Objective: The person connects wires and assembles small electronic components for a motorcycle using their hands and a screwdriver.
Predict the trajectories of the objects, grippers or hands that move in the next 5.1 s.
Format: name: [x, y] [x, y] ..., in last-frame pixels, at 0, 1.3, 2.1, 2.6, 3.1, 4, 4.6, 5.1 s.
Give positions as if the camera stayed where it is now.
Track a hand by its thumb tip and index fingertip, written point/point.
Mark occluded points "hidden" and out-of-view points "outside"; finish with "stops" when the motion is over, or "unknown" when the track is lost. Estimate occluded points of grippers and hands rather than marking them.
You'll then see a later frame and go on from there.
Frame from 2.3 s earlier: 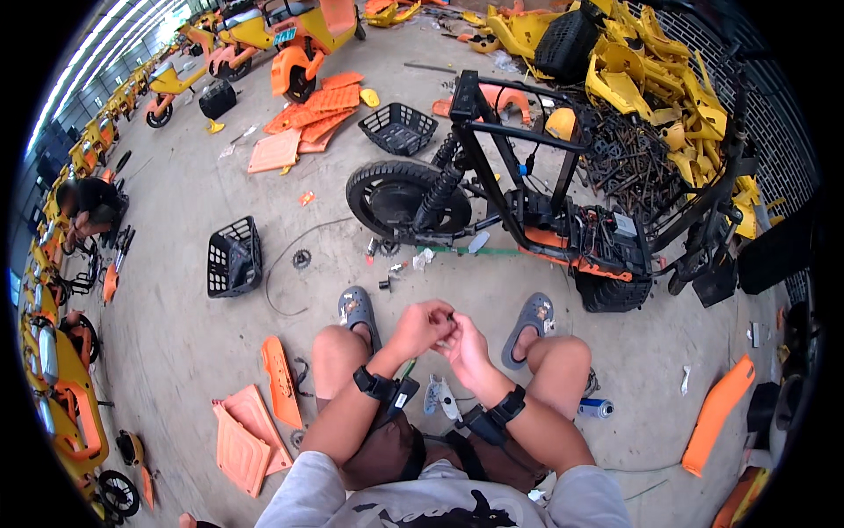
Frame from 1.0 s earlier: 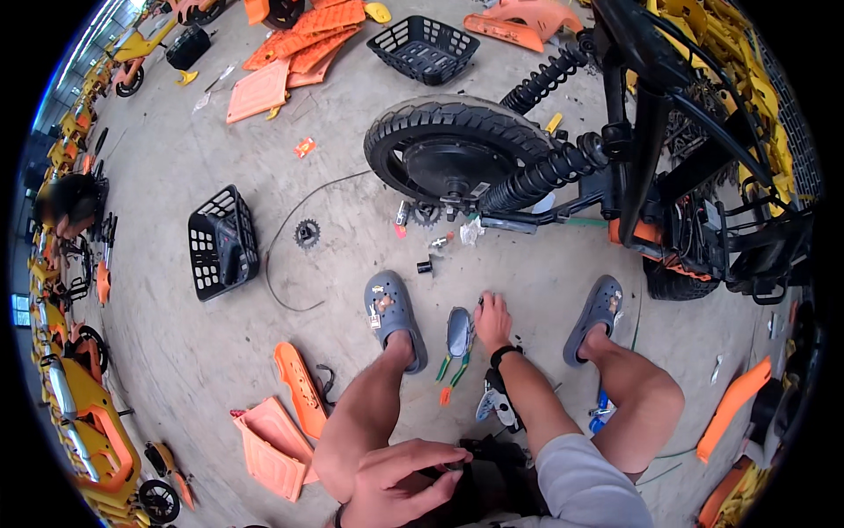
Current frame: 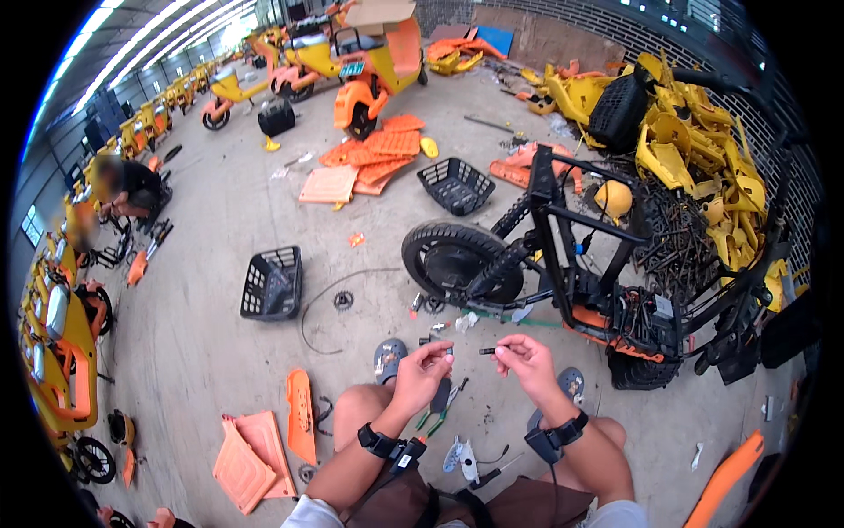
black bolt: [489, 351] [507, 336] [495, 342] [493, 344] [493, 344] [495, 345] [497, 345] [492, 340]
small dark metal nut: [447, 351] [496, 335] [479, 339] [479, 340] [479, 340] hidden hidden hidden
left hand: [452, 358]/[452, 346] [492, 334]/[498, 332] [479, 321]/[476, 351] [478, 322]/[474, 351] [478, 322]/[476, 350] [488, 339]/[486, 344] [487, 340]/[488, 341] [484, 331]/[487, 343]
right hand: [500, 350]/[498, 344] [512, 343]/[514, 333] [496, 351]/[500, 341] stops

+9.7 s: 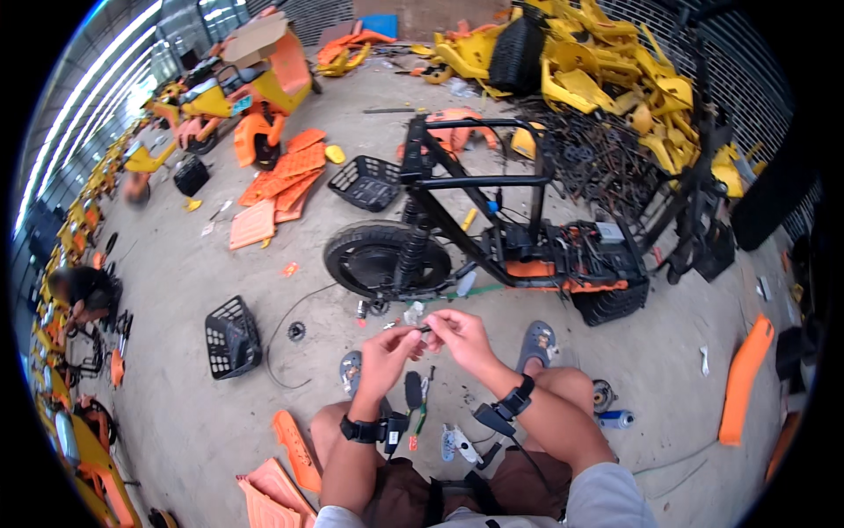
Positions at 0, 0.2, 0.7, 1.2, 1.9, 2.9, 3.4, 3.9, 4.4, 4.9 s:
black bolt: [425, 330] [436, 328] [457, 326] [446, 334] [432, 344] [418, 336] [435, 329] hidden hidden hidden
left hand: [418, 335]/[420, 332] [429, 335]/[432, 330] [449, 335]/[445, 321] [439, 336]/[432, 324] [434, 351]/[430, 339] [423, 344]/[417, 331] [432, 342]/[427, 329] [433, 343]/[425, 343] [433, 342]/[424, 352] [452, 336]/[457, 354]
right hand: [432, 319]/[424, 322] [440, 320]/[434, 323] [466, 309]/[461, 319] [451, 317]/[444, 325] [438, 333]/[433, 340] [433, 325]/[430, 324] [444, 338]/[439, 326] [439, 328]/[436, 341] [433, 323]/[438, 355] [451, 341]/[458, 344]

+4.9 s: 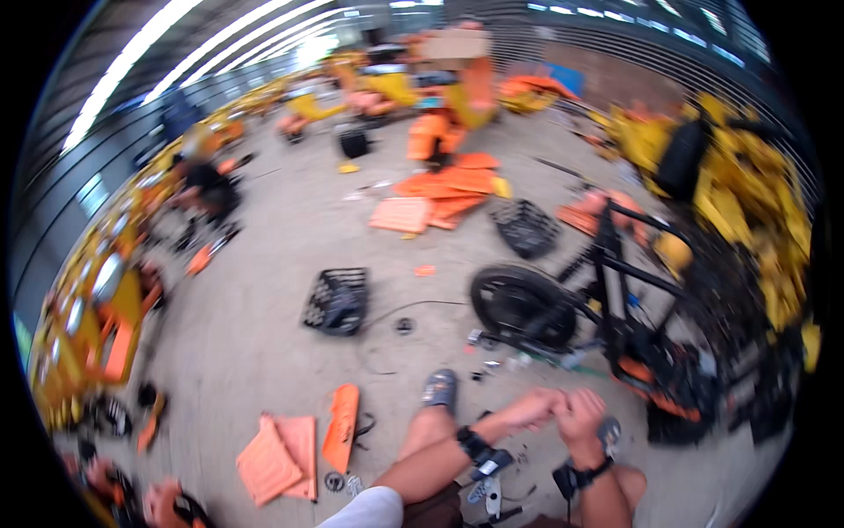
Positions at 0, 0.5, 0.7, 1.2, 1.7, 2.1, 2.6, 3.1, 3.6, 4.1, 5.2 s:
black bolt: hidden [539, 388] [526, 390] [549, 387] [539, 388] [521, 387] [531, 385] [528, 385] [524, 386] [532, 386] [534, 387]
left hand: [556, 392]/[554, 409] [538, 370]/[532, 394] [533, 374]/[529, 395] [545, 371]/[545, 394] [537, 369]/[530, 400] [522, 370]/[511, 397] [526, 371]/[522, 392] stops
right hand: [557, 396]/[561, 400] [542, 388]/[543, 389] [532, 394]/[537, 387] [551, 392]/[555, 386] [544, 391]/[541, 387] [533, 391]/[530, 388] [534, 392]/[531, 387] [534, 391]/[536, 385] [533, 393]/[538, 380] [539, 396]/[546, 378] [538, 397]/[538, 383]

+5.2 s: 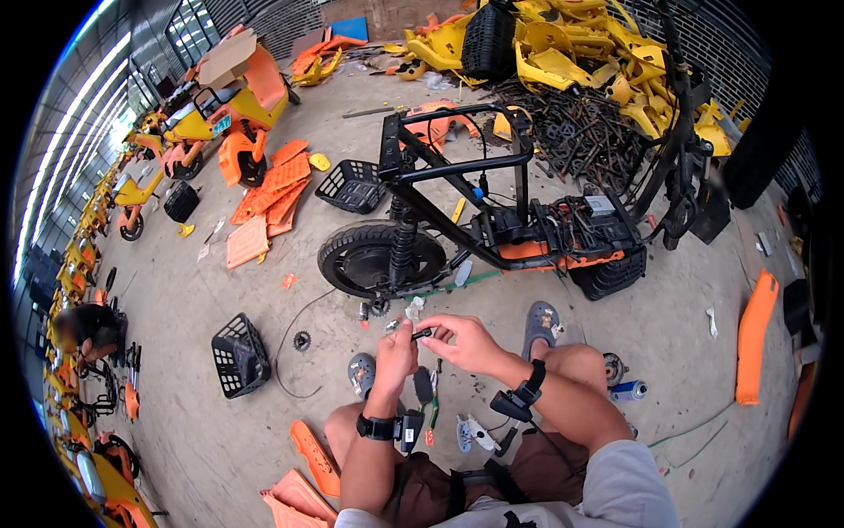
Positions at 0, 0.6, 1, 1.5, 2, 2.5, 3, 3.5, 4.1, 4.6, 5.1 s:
black bolt: [422, 334] [423, 337] [428, 329] [436, 317] [444, 315] [427, 314] [435, 315] [444, 314] [423, 329] [426, 330] [430, 327]
left hand: [406, 321]/[411, 346] [413, 320]/[417, 346] [412, 311]/[419, 340] [430, 318]/[430, 323] [429, 312]/[433, 320] [411, 311]/[424, 332] [419, 314]/[426, 314] [429, 313]/[436, 319] [399, 314]/[413, 346] [403, 314]/[418, 344] [420, 324]/[421, 329]
right hand: [430, 341]/[422, 329] [427, 331]/[425, 321] [433, 333]/[428, 324] [447, 316]/[441, 308] [451, 312]/[446, 304] [438, 312]/[432, 304] [445, 313]/[442, 300] [451, 317]/[451, 305] [437, 331]/[432, 320] [437, 334]/[435, 321] [439, 326]/[439, 318]

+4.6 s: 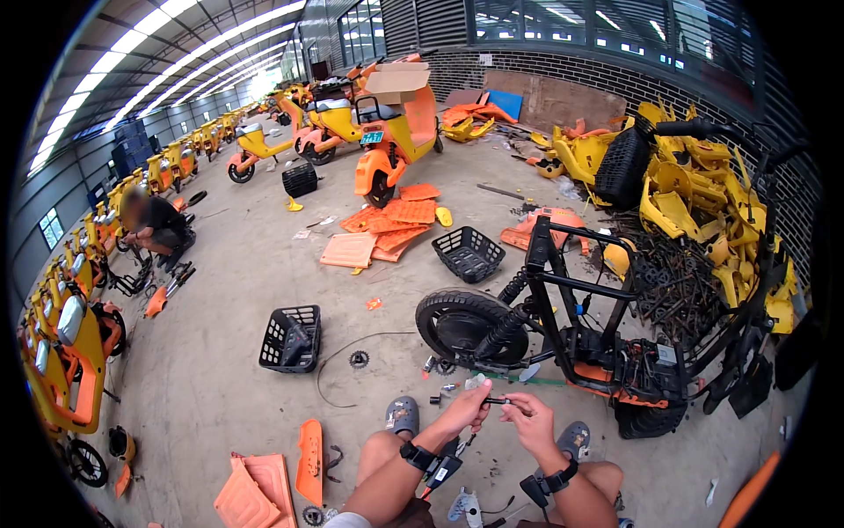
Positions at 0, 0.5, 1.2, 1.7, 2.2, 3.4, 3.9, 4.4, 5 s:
left hand: [487, 380]/[484, 409] [496, 394]/[492, 399] [480, 394]/[477, 408] [482, 401]/[482, 417] [487, 401]/[484, 421] [487, 400]/[490, 416] [501, 408]/[499, 422] [498, 399]/[498, 413] [483, 402]/[484, 418]

